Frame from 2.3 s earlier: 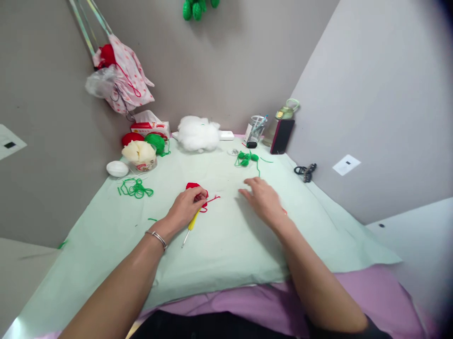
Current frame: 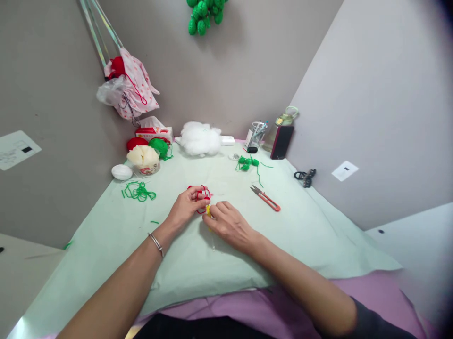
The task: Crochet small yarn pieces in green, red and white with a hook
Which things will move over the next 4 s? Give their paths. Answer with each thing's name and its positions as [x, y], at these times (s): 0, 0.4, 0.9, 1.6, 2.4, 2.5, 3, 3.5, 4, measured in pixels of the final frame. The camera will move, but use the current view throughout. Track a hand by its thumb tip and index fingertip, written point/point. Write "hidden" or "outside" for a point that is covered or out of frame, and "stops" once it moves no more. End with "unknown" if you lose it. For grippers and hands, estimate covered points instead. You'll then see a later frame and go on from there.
yellow-handled crochet hook: [208, 213] [240, 221] [257, 227] [271, 237] [353, 227] [348, 226] [336, 225] [296, 222] [261, 208]
small red crochet piece: [207, 198] [212, 201] [226, 219] [235, 226] [337, 216] [330, 217] [314, 221] [278, 227] [239, 221]
small white yarn ball: [122, 172] [122, 172] [122, 172] [122, 172] [124, 168] [124, 167] [135, 163] [192, 158] [192, 158]
left hand: [212, 200]/[207, 189] [217, 201]/[213, 189] [230, 221]/[219, 192] [234, 223]/[220, 196] [148, 171]/[144, 164] [138, 163]/[133, 156] [142, 165]/[138, 161] [183, 147]/[194, 156] [216, 151]/[232, 150]
right hand: [208, 217]/[204, 220] [227, 212]/[217, 203] [231, 216]/[231, 215] [239, 227]/[234, 220] [336, 211]/[343, 209] [330, 212]/[335, 210] [313, 215]/[314, 213] [277, 219]/[276, 219] [234, 213]/[225, 193]

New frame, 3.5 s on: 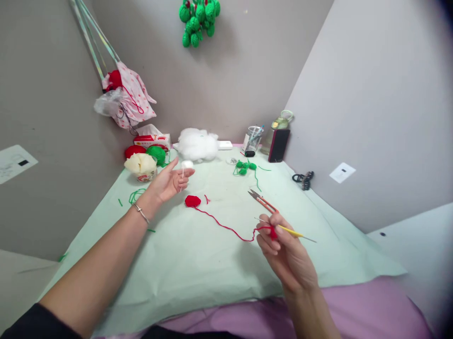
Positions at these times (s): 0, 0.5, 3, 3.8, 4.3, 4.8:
yellow-handled crochet hook: [287, 230] [249, 216] [253, 249] [246, 254] stops
small red crochet piece: [273, 234] [233, 229] [242, 266] [236, 271] stops
left hand: [179, 154]/[190, 163] [208, 158]/[223, 158] unknown
right hand: [272, 226]/[271, 225] [227, 221]/[220, 200] [235, 254]/[234, 261] [229, 259]/[228, 264] stops

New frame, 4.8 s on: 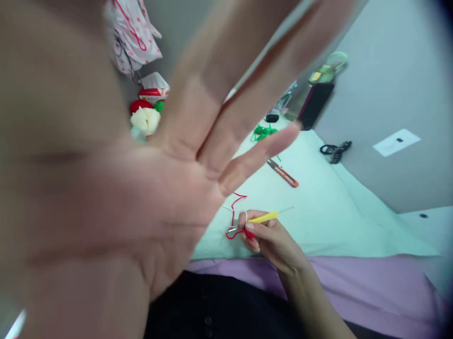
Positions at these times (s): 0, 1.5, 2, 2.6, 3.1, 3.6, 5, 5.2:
yellow-handled crochet hook: [263, 218] [274, 228] [297, 230] [301, 222] [267, 246] [294, 205] [313, 206] [310, 205]
small red crochet piece: [249, 234] hidden [246, 211] [244, 210] stops
left hand: [146, 119]/[203, 87] [242, 193]/[237, 173] [248, 199]/[246, 179] [248, 201]/[246, 181] [248, 201]/[243, 181] [252, 208]/[247, 181] [243, 201]/[243, 182] [246, 203]/[243, 181]
right hand: [242, 219]/[239, 225] [247, 203]/[242, 198] [255, 209]/[250, 202] [261, 209]/[253, 206] [252, 211]/[242, 202] [261, 199]/[251, 199] [281, 201]/[266, 204] [275, 201]/[260, 205]

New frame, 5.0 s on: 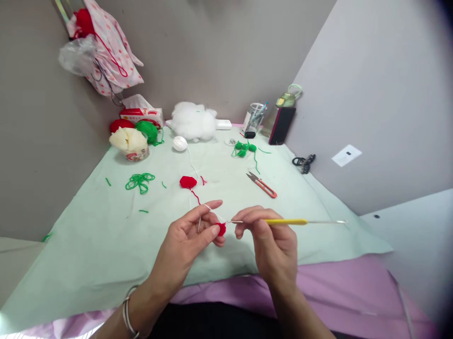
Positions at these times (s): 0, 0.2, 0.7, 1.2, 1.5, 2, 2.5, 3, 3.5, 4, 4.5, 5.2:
yellow-handled crochet hook: [283, 222] [280, 222] [275, 217] [271, 214] [274, 217] [276, 264] [276, 266] [252, 282] [285, 244] [254, 271] [269, 230] [280, 222]
small red crochet piece: [221, 229] [223, 230] [223, 229] [223, 230] [221, 231] [218, 229] [218, 224] [222, 228] [218, 231] [223, 232] [229, 233] [225, 236]
left hand: [223, 222]/[223, 202] [226, 223]/[223, 200] [227, 224]/[217, 193] [225, 226]/[217, 195] [222, 224]/[216, 197] [219, 224]/[214, 199] [222, 223]/[213, 198] [228, 228]/[216, 198] [222, 224]/[218, 199] [230, 227]/[225, 204] [233, 232]/[228, 206] [227, 230]/[226, 207]
right hand: [257, 219]/[243, 223] [252, 219]/[238, 225] [249, 215]/[237, 221] [249, 211]/[240, 218] [251, 217]/[239, 226] [241, 241]/[225, 241] [240, 243]/[226, 240] [229, 245]/[220, 234] [251, 235]/[239, 232] [232, 237]/[219, 232] [240, 224]/[232, 224] [257, 224]/[244, 230]

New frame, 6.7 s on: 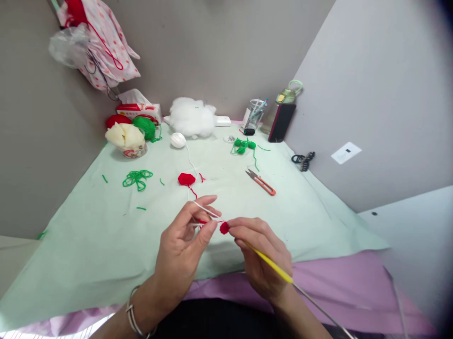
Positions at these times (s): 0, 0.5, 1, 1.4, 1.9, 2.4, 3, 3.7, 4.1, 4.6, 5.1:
yellow-handled crochet hook: [271, 264] [266, 284] [269, 287] [243, 291] [273, 236] [284, 228] [272, 218] [268, 297] [278, 255] [269, 242] [265, 220]
small red crochet piece: [224, 228] [218, 230] [222, 226] [225, 234] [224, 236] [213, 226] [222, 233] [217, 228] [218, 231] [217, 230] [227, 241]
left hand: [215, 216]/[216, 201] [205, 205]/[212, 199] [219, 218]/[220, 199] [228, 228]/[222, 196] [225, 226]/[221, 207] [222, 219]/[225, 202] [227, 229]/[224, 201] [223, 226]/[218, 197] [222, 225]/[216, 195] [226, 229]/[220, 198] [232, 245]/[231, 210]
right hand: [237, 238]/[225, 235] [231, 248]/[221, 238] [236, 245]/[226, 234] [227, 245]/[213, 237] [243, 228]/[232, 229] [249, 222]/[238, 222] [250, 219]/[239, 225] [233, 253]/[221, 244] [242, 240]/[227, 240] [238, 234]/[224, 236] [246, 224]/[235, 232]

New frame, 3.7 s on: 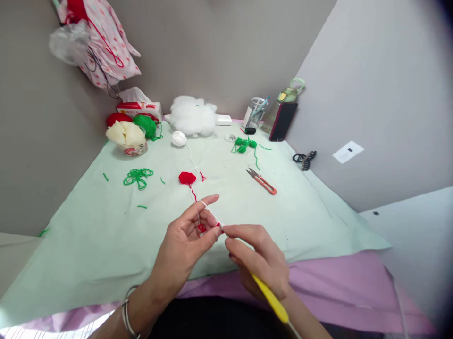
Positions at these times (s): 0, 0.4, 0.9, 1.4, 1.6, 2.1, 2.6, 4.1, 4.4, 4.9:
yellow-handled crochet hook: [269, 296] [279, 253] [270, 241] [266, 218] [267, 216] [271, 284] [258, 288] [269, 240] [266, 254] [268, 225]
small red crochet piece: [218, 227] [218, 229] [217, 229] [227, 239] [227, 240] [217, 233] [226, 230] [221, 230] [220, 235] [221, 231]
left hand: [224, 224]/[218, 196] [223, 224]/[217, 193] [227, 227]/[221, 197] [232, 244]/[231, 208] [224, 237]/[231, 209] [215, 224]/[224, 205] [225, 229]/[224, 201] [228, 227]/[223, 197] [223, 217]/[226, 203] [228, 224]/[225, 203]
right hand: [233, 251]/[221, 243] [243, 238]/[227, 238] [238, 233]/[225, 235] [247, 223]/[236, 231] [248, 223]/[238, 232] [234, 246]/[221, 245] [236, 245]/[222, 238] [237, 229]/[225, 227] [238, 231]/[226, 226] [241, 223]/[232, 223]

